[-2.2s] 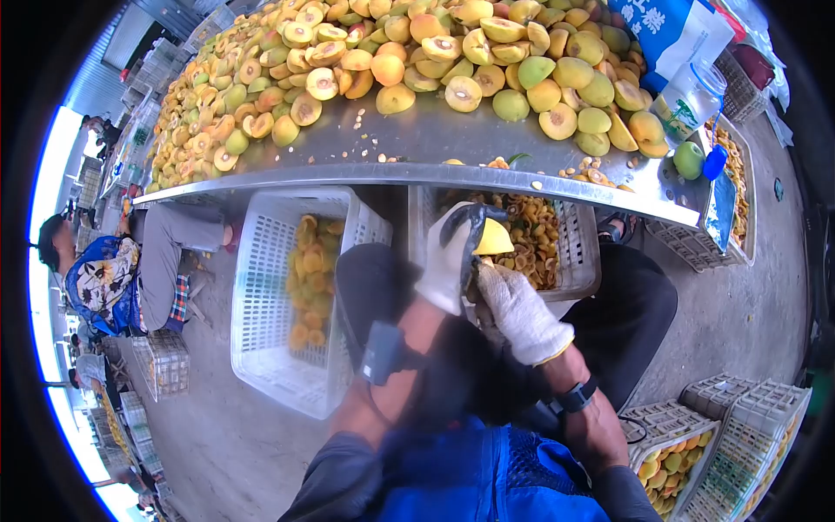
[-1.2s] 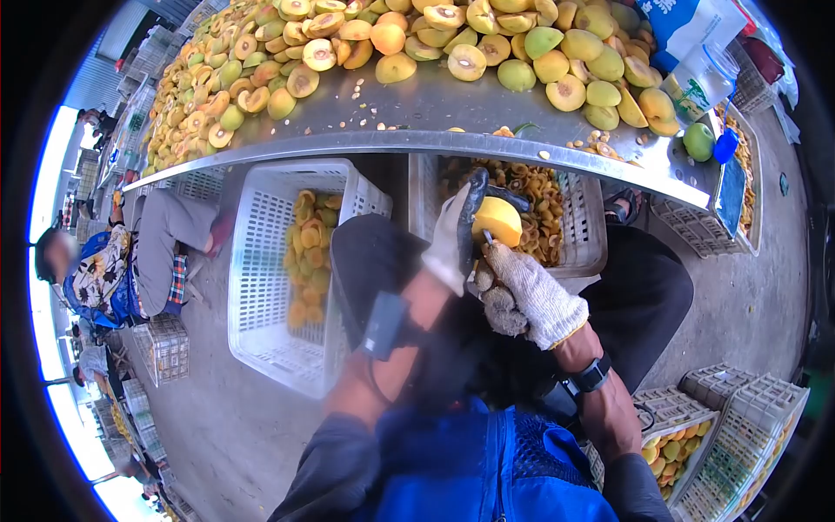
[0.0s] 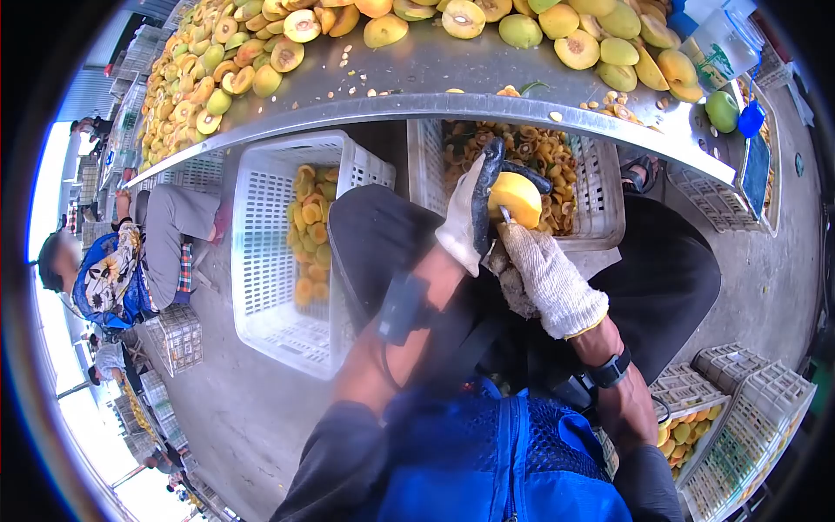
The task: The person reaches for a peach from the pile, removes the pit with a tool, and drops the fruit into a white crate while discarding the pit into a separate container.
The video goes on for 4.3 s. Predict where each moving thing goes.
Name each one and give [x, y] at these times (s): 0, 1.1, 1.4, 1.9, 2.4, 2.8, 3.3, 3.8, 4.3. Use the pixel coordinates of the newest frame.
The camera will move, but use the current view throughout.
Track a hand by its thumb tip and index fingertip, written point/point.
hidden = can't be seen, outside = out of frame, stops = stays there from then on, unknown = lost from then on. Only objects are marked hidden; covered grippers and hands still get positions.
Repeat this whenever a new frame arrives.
yellow peach half: [515, 200] [509, 195] [513, 200] [484, 181] [494, 177] [305, 201] hidden hidden hidden
metal pitting tool: [506, 218] [505, 212] [506, 218] [572, 197] [546, 191] [547, 201] [535, 207] [544, 193] [515, 177]
yellow peach slice: hidden hidden hidden [575, 187] [557, 184] [552, 185] hidden hidden hidden
yellow peach half: [385, 31] [385, 31] [385, 31] [385, 31] [385, 31] [385, 31] [385, 31] [384, 25] [471, 164]
left hand: [485, 144]/[529, 170] [482, 164]/[512, 161] [484, 157]/[526, 170] [432, 141]/[472, 133] [444, 145]/[490, 142] [293, 190]/[293, 171] [336, 59]/[321, 50] [395, 27]/[382, 36] [463, 144]/[477, 111]
right hand: [509, 228]/[502, 264] [509, 238]/[507, 248] [511, 230]/[508, 270] [548, 253]/[554, 210] [550, 227]/[554, 203] [541, 214]/[549, 218] [537, 221]/[551, 229] [545, 213]/[550, 210] [515, 228]/[522, 205]

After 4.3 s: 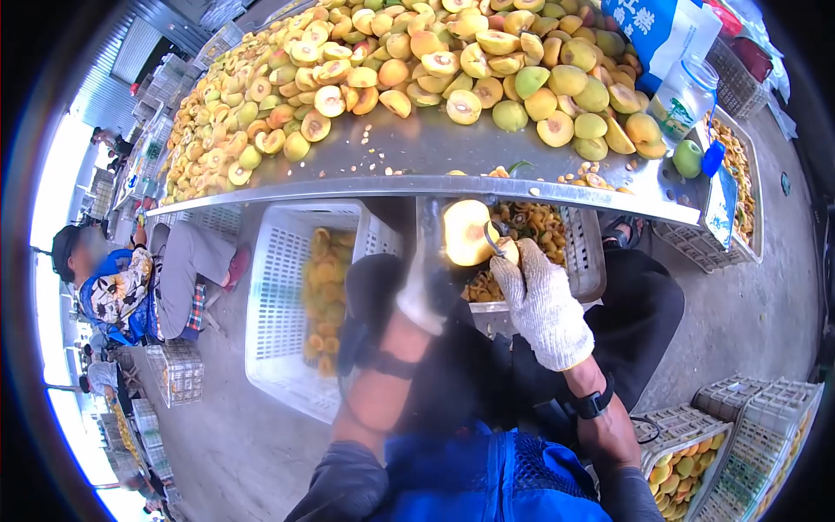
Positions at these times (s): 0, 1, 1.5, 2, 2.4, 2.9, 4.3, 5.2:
metal pitting tool: [500, 241] [495, 262] [503, 267] [535, 259] [523, 263] [514, 246] [507, 261] [504, 271]
yellow peach half: [466, 232] [494, 240] [507, 239] [382, 237] hidden hidden hidden hidden
orange-yellow peach half: [395, 103] [395, 103] [395, 103] [395, 103] [395, 103] [401, 150] [507, 242] [513, 247]
left hand: [460, 218]/[470, 192] [487, 225]/[497, 223] [503, 232]/[507, 221] [342, 230]/[361, 221] [377, 120]/[367, 84] [399, 154]/[393, 134] [505, 242]/[503, 218] [498, 242]/[506, 226]
right hand: [500, 281]/[506, 263] [489, 285]/[483, 302] [514, 273]/[506, 307] [532, 279]/[532, 288] [521, 298]/[520, 281] [512, 284]/[509, 264] [512, 289]/[506, 288] [518, 278]/[504, 306]

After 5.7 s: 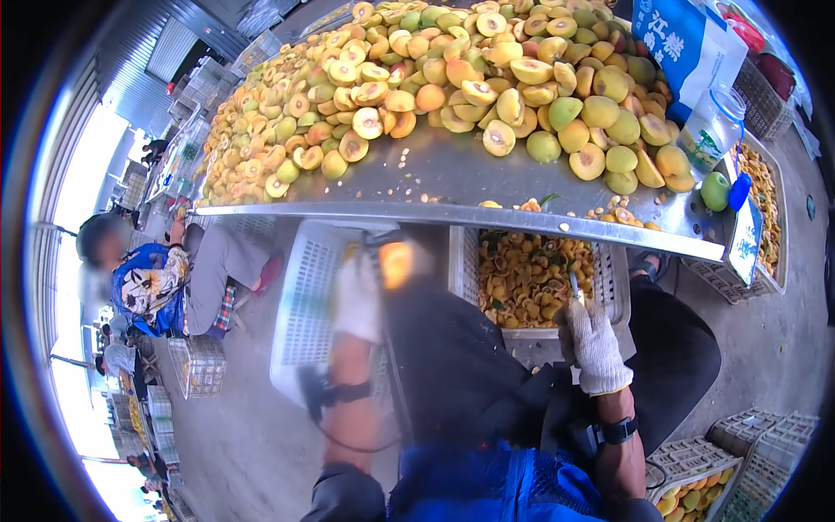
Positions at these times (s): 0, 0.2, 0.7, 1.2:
metal pitting tool: [575, 288] [565, 290] [564, 289] [548, 273]
greenish-yellow peach half: [498, 138] [498, 138] [506, 138] [534, 259]
pale yellow peach half: [510, 107] [510, 107] [514, 109] [435, 176]
left hand: [367, 264]/[366, 251] [388, 205]/[378, 185] [524, 144]/[511, 125] [533, 258]/[531, 226]
right hand: [571, 309]/[564, 324] [563, 306]/[556, 321] [560, 315]/[564, 307] [540, 300]/[549, 300]

